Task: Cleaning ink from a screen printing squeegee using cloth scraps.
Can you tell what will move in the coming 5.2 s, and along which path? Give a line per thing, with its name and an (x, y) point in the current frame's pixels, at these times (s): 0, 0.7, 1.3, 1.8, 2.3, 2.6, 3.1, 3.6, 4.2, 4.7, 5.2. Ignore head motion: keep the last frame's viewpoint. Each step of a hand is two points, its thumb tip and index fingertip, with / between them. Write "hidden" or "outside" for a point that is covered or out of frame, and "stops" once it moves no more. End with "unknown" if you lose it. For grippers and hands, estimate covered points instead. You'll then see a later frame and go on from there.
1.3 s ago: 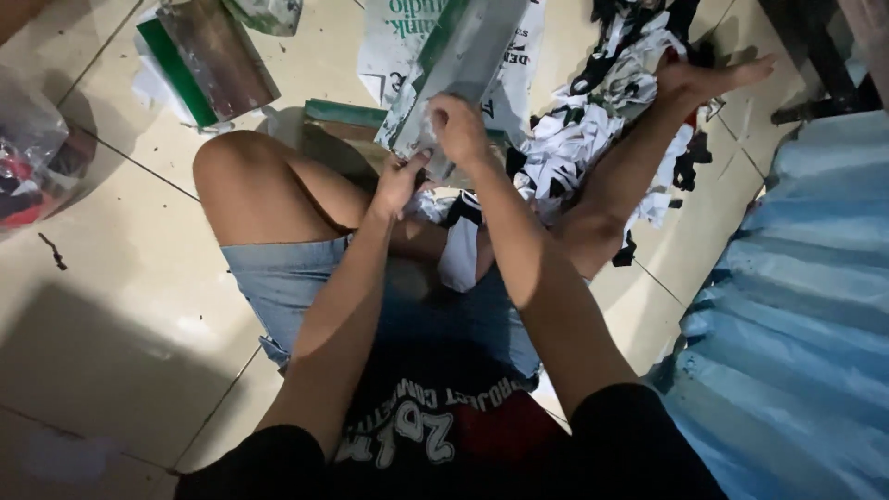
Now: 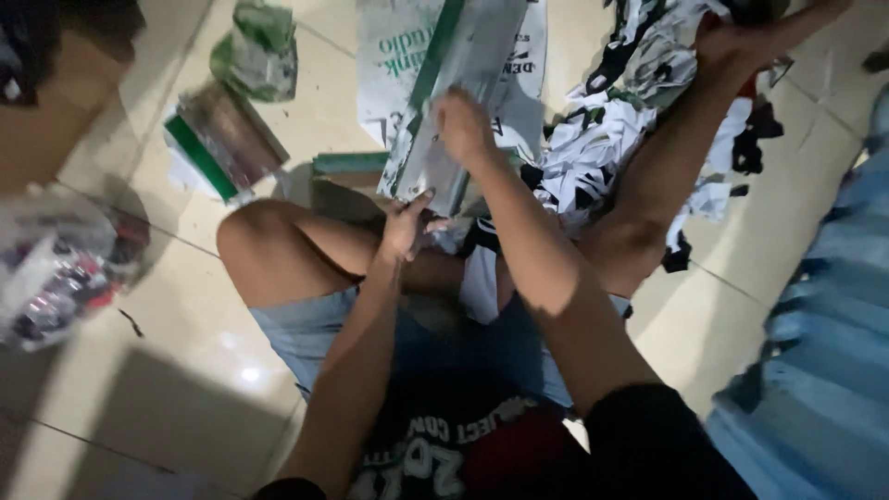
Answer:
aluminium squeegee with green blade: (456, 86) (468, 91) (468, 85) (459, 132) (406, 137) (410, 134) (393, 109) (390, 54) (434, 48) (444, 22) (423, 41)
small white cloth scrap: (432, 111) (433, 130) (533, 153) (487, 178) (438, 205) (443, 201) (437, 180) (442, 160) (448, 172) (449, 173) outside
left hand: (432, 187)/(427, 180) (441, 183)/(444, 202) (422, 170)/(423, 188) (335, 153)/(349, 153) (313, 136)/(333, 125) (320, 125)/(345, 117) (329, 139)/(343, 128) (343, 56)/(327, 36) (420, 28)/outside outside outside
right hand: (444, 106)/(434, 107) (448, 125)/(436, 129) (537, 150)/(535, 141) (521, 129)/(511, 132) (457, 171)/(454, 168) (467, 169)/(456, 167) (457, 152)/(444, 169) (450, 158)/(447, 156) (450, 173)/(449, 168) (456, 174)/(455, 175) (454, 14)/outside

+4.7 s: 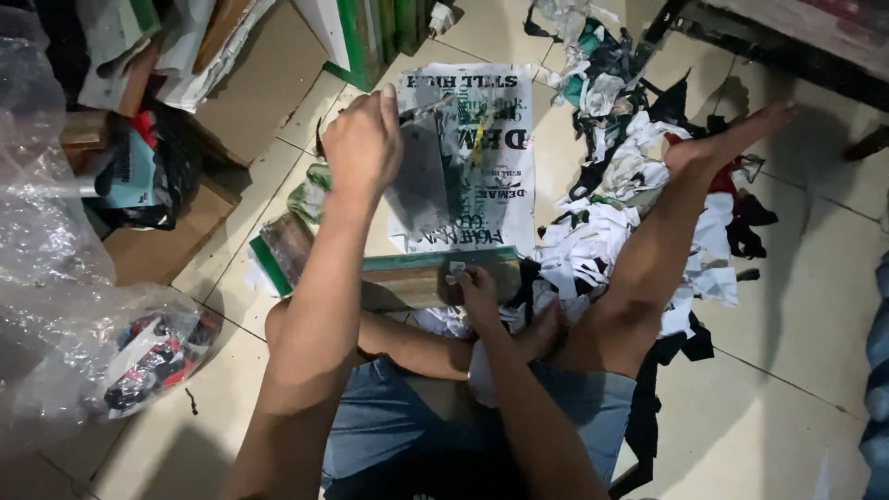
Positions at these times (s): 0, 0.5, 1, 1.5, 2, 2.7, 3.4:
small white cloth scrap: (456, 272) (414, 130) (446, 156) (437, 163) (454, 184) (462, 163) (432, 151)
left hand: (385, 92)/(390, 134) (392, 90)/(394, 133) (397, 87)/(390, 121) (393, 87)/(390, 109) (391, 73)/(389, 92) (401, 68)/(393, 86) (397, 72)/(390, 94)
right hand: (461, 273)/(461, 273) (412, 154)/(414, 144) (451, 161)/(451, 147) (431, 168)/(426, 161) (461, 190)/(456, 180) (456, 167)/(462, 155) (435, 154)/(430, 142)

